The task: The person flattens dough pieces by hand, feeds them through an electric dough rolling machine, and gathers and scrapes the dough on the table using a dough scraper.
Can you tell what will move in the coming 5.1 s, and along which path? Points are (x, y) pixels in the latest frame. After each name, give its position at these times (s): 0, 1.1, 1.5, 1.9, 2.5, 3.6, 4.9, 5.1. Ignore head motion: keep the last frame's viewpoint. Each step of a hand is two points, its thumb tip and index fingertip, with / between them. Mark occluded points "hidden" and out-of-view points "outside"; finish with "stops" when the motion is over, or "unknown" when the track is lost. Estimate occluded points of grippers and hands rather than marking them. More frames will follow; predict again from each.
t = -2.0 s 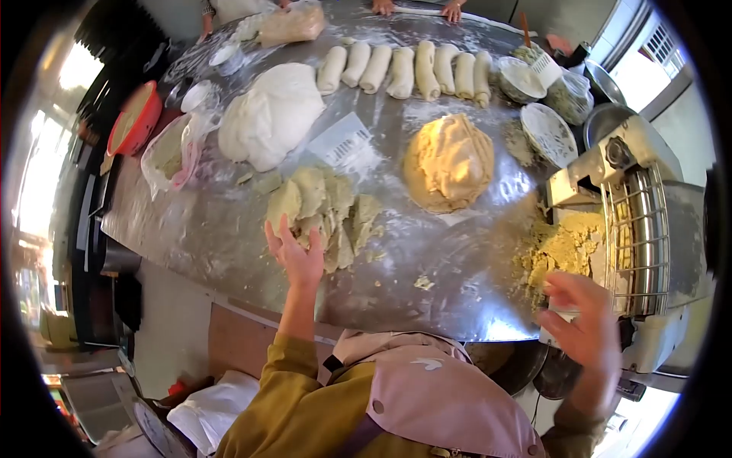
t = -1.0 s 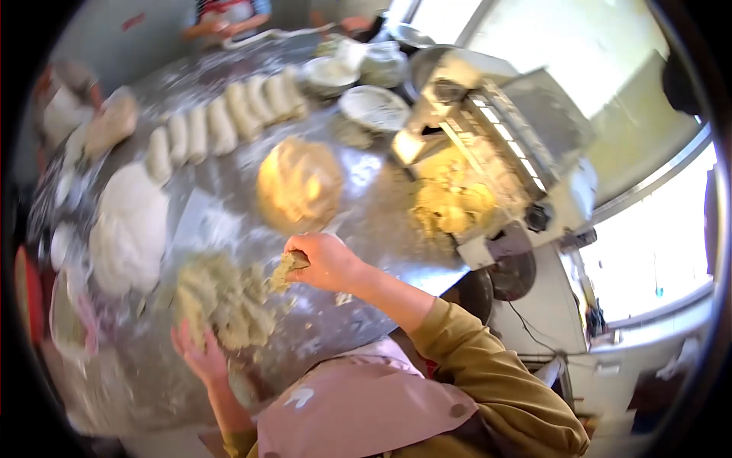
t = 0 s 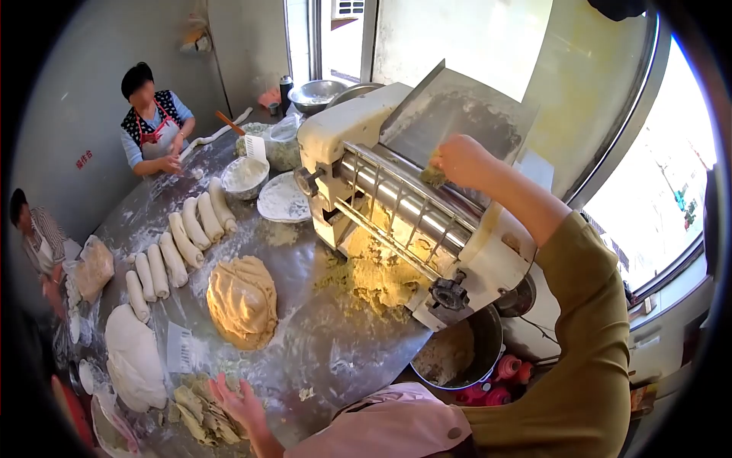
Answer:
flat greenish dough slab: (191, 412) (194, 413) (195, 414) (195, 420) (237, 270) hidden hidden hidden
ragged greenish dough sheet: hidden hidden hidden hidden hidden hidden (258, 349) (259, 303)
left hand: (239, 385)/(219, 374) (209, 432)/(179, 427) (205, 434)/(181, 428) (200, 437)/(182, 431) (187, 418)/(185, 418) (192, 430)/(185, 423) (248, 354)/(279, 328) (258, 319)/(291, 293)
right hand: (435, 172)/(444, 166) (179, 411)/(177, 391) (181, 426)/(175, 410) (174, 428)/(167, 415) (224, 304)/(222, 268) (411, 190)/(400, 162) (283, 371)/(278, 354) (302, 326)/(294, 301)

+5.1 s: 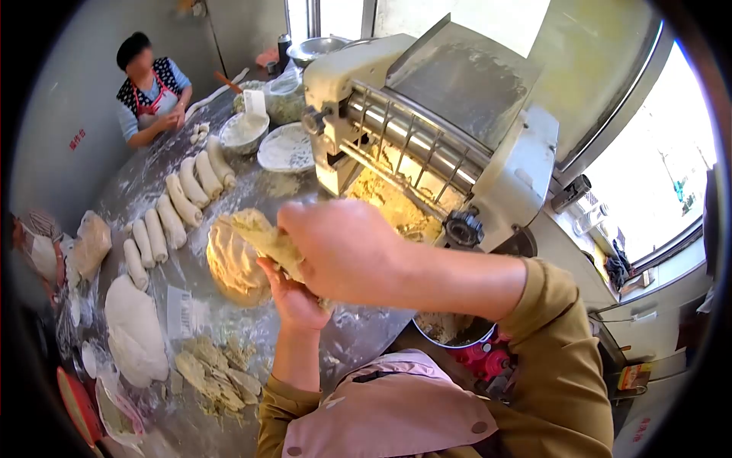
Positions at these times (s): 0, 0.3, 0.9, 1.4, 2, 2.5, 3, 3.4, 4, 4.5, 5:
ragged greenish dough sheet: (265, 237) (414, 63) (450, 107) hidden hidden hidden hidden hidden hidden hidden hidden
thick greenish dough piece: hidden (303, 229) (309, 225) (384, 132) (451, 98) (439, 102) hidden hidden hidden hidden hidden
oval greenish dough slab: hidden hidden hidden hidden (190, 369) (190, 369) (190, 369) (191, 367) (197, 348) (372, 186) (453, 106)
left hand: (262, 260)/(297, 231) (287, 214)/(299, 207) (304, 232)/(309, 224) (388, 161)/(328, 119) (315, 220)/(315, 206) (260, 292)/(261, 278) (201, 392)/(199, 386) (185, 373)/(177, 374) (180, 373)/(174, 363) (201, 385)/(191, 376) (189, 383)/(180, 380)
right hand: (314, 255)/(304, 228) (437, 70)/(437, 64) (455, 73)/(466, 70) (393, 137)/(384, 108) (453, 89)/(458, 78) (442, 93)/(446, 84) (381, 131)/(374, 117) (193, 363)/(196, 345) (192, 359)/(193, 342) (362, 201)/(369, 174) (456, 98)/(462, 98)

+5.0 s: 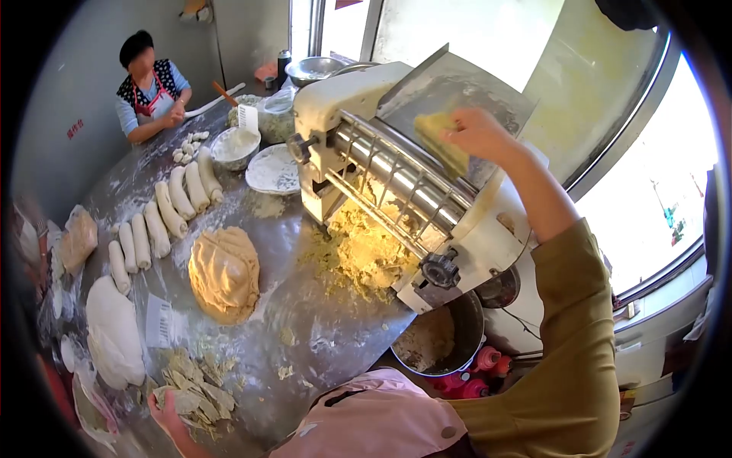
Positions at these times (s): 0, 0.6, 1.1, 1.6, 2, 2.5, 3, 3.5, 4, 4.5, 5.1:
large greenish dough sheet: hidden (206, 316) (378, 144) (432, 154) (432, 154) (430, 151) (435, 156) (437, 156) (436, 155) (442, 162) (446, 165)
left hand: (165, 392)/(156, 388) (185, 302)/(181, 288) (377, 99)/(376, 100) (430, 95)/(409, 87) (411, 121)/(405, 111) (412, 121)/(409, 117) (411, 129)/(409, 127) (411, 128)/(410, 123) (407, 131)/(407, 130) (427, 144)/(431, 139) (420, 147)/(425, 142)
right hand: (444, 135)/(451, 135) (387, 167)/(384, 135) (401, 99)/(392, 101) (484, 103)/(477, 103) (491, 136)/(484, 138) (479, 136)/(473, 138) (469, 145)/(462, 145) (465, 152)/(459, 149) (466, 159)/(459, 156) (464, 163)/(459, 161) (466, 162)/(457, 162)

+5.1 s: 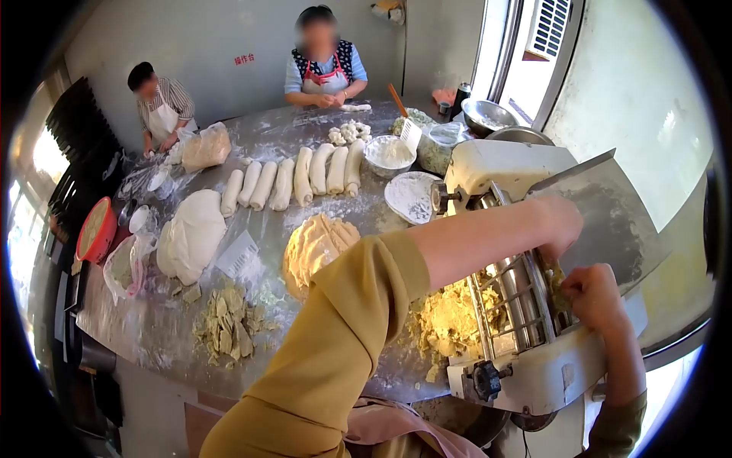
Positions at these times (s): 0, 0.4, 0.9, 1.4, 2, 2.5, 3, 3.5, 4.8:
left hand: (545, 255)/(552, 252) (550, 256)/(553, 255) (592, 237)/(585, 217) (628, 177)/(601, 159) (415, 207)/(431, 180) (338, 237)/(360, 219) (314, 275)/(331, 256) (241, 297)/(247, 282) (207, 322)/(211, 310)
right hand: (576, 293)/(568, 288) (574, 288)/(569, 281) (579, 259)/(585, 246) (598, 224)/(602, 206) (554, 219)/(556, 217) (551, 226)/(550, 222) (556, 257)/(544, 250) (576, 288)/(576, 278) (564, 292)/(568, 282)

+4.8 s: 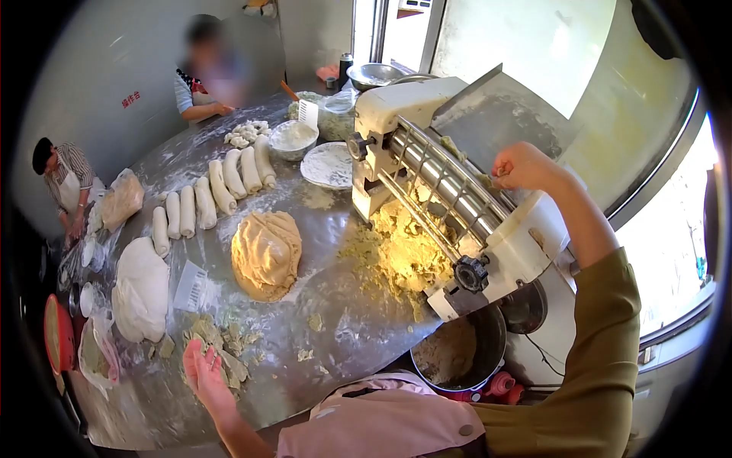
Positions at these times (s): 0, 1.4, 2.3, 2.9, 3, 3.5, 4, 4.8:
pile of greenish dough scraps: (220, 353) (220, 353) (220, 353) (220, 353) (220, 353) (220, 353) (220, 353) (196, 358)
left hand: (195, 353)/(193, 341) (213, 339)/(212, 327) (224, 335)/(222, 324) (232, 333)/(228, 321) (233, 335)/(229, 322) (235, 333)/(234, 322) (251, 317)/(250, 306) (203, 365)/(194, 362)
right hand: (498, 181)/(497, 173) (458, 136)/(452, 134) (458, 148)/(456, 148) (467, 154)/(461, 156) (465, 154)/(461, 156) (481, 165)/(476, 163) (480, 168)/(470, 167) (414, 145)/(420, 155)

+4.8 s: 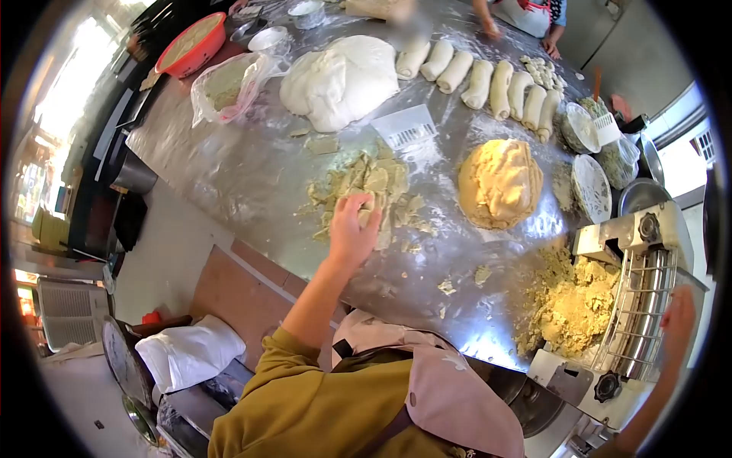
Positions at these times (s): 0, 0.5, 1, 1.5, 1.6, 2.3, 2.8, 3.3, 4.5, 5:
pile of greenish dough scraps: (368, 195) (368, 200) (368, 200) (366, 206) (366, 206) (395, 224) stops
rounded greenish dough piece: hidden hidden hidden hidden hidden (439, 248) (473, 256) (683, 338) (664, 317) hidden
left hand: (377, 212)/(368, 199) (312, 135)/(296, 128) (333, 157)/(327, 143) (353, 189)/(341, 153) (357, 195)/(346, 155) (397, 228)/(403, 182) (376, 227)/(372, 201) (447, 257)/(455, 230) (490, 281)/(499, 260) (486, 261)/(487, 237)
right hand: (677, 295)/(670, 300) (450, 248)/(449, 245) (398, 160)/(404, 157) (364, 172)/(374, 161) (369, 176)/(377, 167) (439, 258)/(464, 238) (467, 267)/(484, 256) (677, 347)/(682, 343) (663, 322)/(663, 328) (670, 316)/(672, 326)

